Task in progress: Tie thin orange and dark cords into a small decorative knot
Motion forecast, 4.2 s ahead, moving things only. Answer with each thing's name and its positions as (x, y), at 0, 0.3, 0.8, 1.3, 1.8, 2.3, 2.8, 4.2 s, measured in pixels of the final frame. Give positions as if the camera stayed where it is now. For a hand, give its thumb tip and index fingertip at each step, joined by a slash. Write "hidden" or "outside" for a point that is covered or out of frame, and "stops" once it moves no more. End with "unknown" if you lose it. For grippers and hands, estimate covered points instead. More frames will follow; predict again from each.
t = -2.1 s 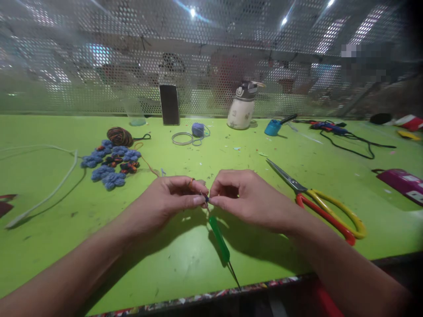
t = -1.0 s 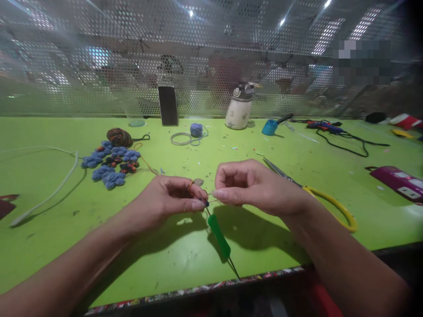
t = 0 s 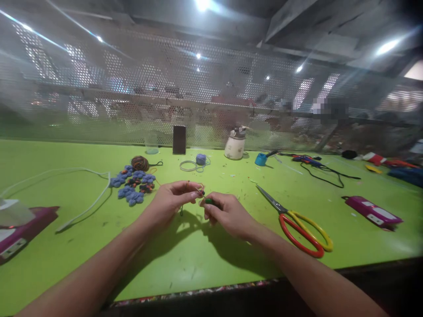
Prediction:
green-handled crochet hook: (211, 203) (217, 196) (221, 191) (221, 198) (221, 195) (222, 203) (218, 206) (215, 210)
small blue crochet piece with orange and dark yarn: (201, 194) (205, 188) (212, 181) (208, 187) (208, 189) (205, 192) (199, 195) (200, 200)
left hand: (202, 194)/(201, 190) (197, 185)/(198, 181) (195, 184)/(195, 175) (197, 185)/(196, 170) (194, 186)/(190, 176) (180, 171)/(190, 171) (202, 194)/(194, 163) (201, 198)/(192, 173)
right hand: (205, 207)/(206, 215) (209, 196)/(206, 200) (217, 189)/(216, 182) (214, 197)/(205, 182) (216, 198)/(206, 184) (213, 199)/(202, 187) (211, 204)/(199, 192) (204, 202)/(205, 204)

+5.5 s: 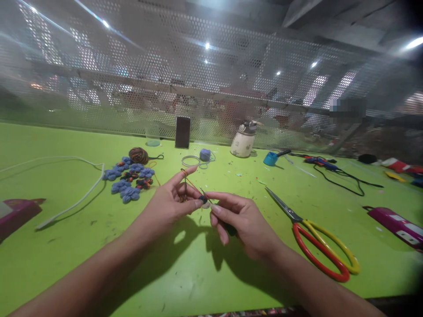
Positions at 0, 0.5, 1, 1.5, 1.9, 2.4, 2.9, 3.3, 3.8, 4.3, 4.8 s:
green-handled crochet hook: (223, 222) (223, 224) (225, 223) (227, 225) (236, 211) (244, 212) (244, 216) (245, 216) (230, 214) (226, 210) (225, 209)
small blue crochet piece with orange and dark yarn: (204, 200) (205, 202) (206, 204) (205, 205) (206, 213) (207, 221) (207, 225) (206, 223) (208, 219) (208, 210) (206, 209)
left hand: (209, 199)/(196, 168) (208, 197)/(196, 170) (210, 202)/(195, 165) (210, 204)/(191, 167) (209, 213)/(199, 170) (209, 220)/(204, 171) (210, 224)/(209, 174) (210, 222)/(212, 177) (213, 220)/(206, 174) (209, 211)/(201, 168) (206, 197)/(204, 173)
right hand: (210, 207)/(201, 194) (209, 209)/(199, 196) (210, 208)/(203, 199) (210, 209)/(211, 208) (222, 216)/(219, 217) (233, 218)/(226, 220) (236, 220)/(227, 223) (235, 225)/(228, 226) (221, 217)/(214, 213) (220, 213)/(206, 201) (217, 212)/(205, 200)

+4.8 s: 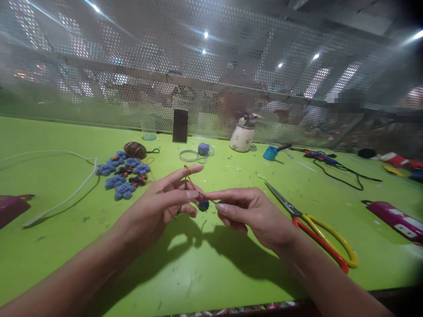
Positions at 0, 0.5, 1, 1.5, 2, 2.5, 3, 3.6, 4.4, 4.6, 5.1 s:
green-handled crochet hook: (223, 205) (221, 208) (217, 213) (230, 205) (230, 207) (239, 203) (234, 209) (223, 215) (219, 202) (220, 204) (224, 214)
left hand: (204, 192)/(201, 167) (209, 203)/(186, 154) (203, 197)/(188, 156) (203, 197)/(194, 160) (208, 201)/(196, 158) (206, 204)/(199, 162) (205, 204)/(205, 172) (206, 196)/(205, 162) (205, 200)/(210, 192) (206, 202)/(212, 184) (206, 198)/(213, 169)
right hand: (216, 209)/(202, 196) (210, 210)/(203, 203) (206, 202)/(207, 204) (217, 204)/(213, 203) (215, 205)/(211, 206) (227, 205)/(220, 206) (224, 211)/(221, 213) (213, 197)/(212, 200) (213, 203)/(212, 202) (212, 201)/(211, 201) (209, 201)/(203, 196)

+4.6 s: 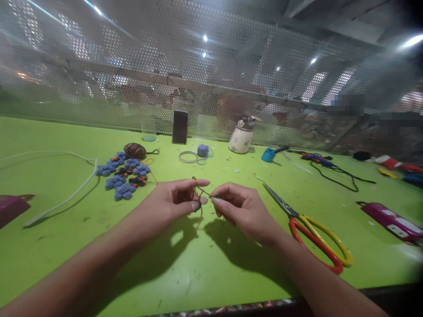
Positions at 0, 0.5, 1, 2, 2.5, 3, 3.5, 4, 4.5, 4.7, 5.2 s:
green-handled crochet hook: (219, 204) (223, 214) (221, 209) (218, 207) (221, 203) (226, 205) (219, 208) (225, 204) (228, 206) (229, 206) (223, 201)
small blue crochet piece with orange and dark yarn: (198, 204) (201, 202) (207, 199) (203, 208) (202, 200) (195, 194) (203, 208) (204, 199) (201, 197) stops
left hand: (206, 202)/(211, 184) (206, 198)/(212, 170) (209, 198)/(208, 166) (210, 208)/(198, 157) (206, 199)/(191, 151) (200, 193)/(204, 165) (210, 207)/(198, 158) (206, 197)/(200, 161) (207, 196)/(199, 167) (206, 194)/(200, 169) (203, 194)/(201, 171)
right hand: (212, 201)/(211, 201) (209, 201)/(203, 197) (215, 198)/(210, 195) (212, 203)/(210, 202) (214, 198)/(213, 197) (218, 207)/(216, 205) (210, 202)/(200, 189) (216, 196)/(208, 185) (215, 197)/(207, 187) stops

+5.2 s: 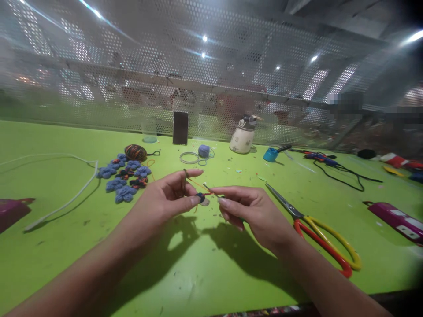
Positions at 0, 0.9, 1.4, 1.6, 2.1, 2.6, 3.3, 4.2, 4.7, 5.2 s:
green-handled crochet hook: (225, 203) (222, 202) (224, 200) (224, 200) (225, 198) (228, 197) (228, 207) (229, 228) (218, 220) (226, 225)
small blue crochet piece with orange and dark yarn: (200, 198) (202, 198) (201, 200) (201, 201) (204, 202) (205, 202) (203, 201) (203, 205) (191, 217) (196, 229)
left hand: (204, 196)/(202, 173) (206, 198)/(204, 174) (207, 199)/(205, 176) (207, 199)/(205, 175) (209, 202)/(205, 173) (209, 202)/(204, 172) (208, 202)/(205, 176) (208, 210)/(210, 176) (194, 222)/(198, 191) (200, 229)/(201, 197)
right hand: (218, 202)/(207, 190) (219, 205)/(207, 195) (220, 203)/(208, 194) (220, 203)/(208, 194) (221, 200)/(212, 189) (225, 200)/(215, 188) (219, 201)/(208, 190) (218, 209)/(212, 184) (218, 228)/(205, 212) (223, 230)/(210, 218)

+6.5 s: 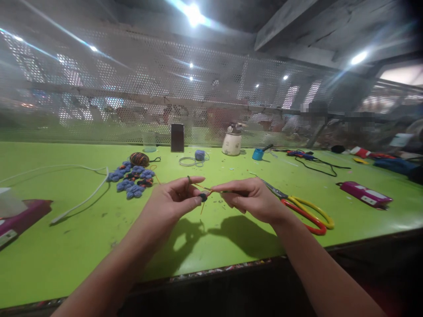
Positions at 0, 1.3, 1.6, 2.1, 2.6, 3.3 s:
green-handled crochet hook: (226, 194) (223, 195) (225, 198) (234, 200) (234, 201) (229, 206)
right hand: (224, 198)/(211, 191) (220, 200)/(208, 191) (221, 203)/(207, 196) stops

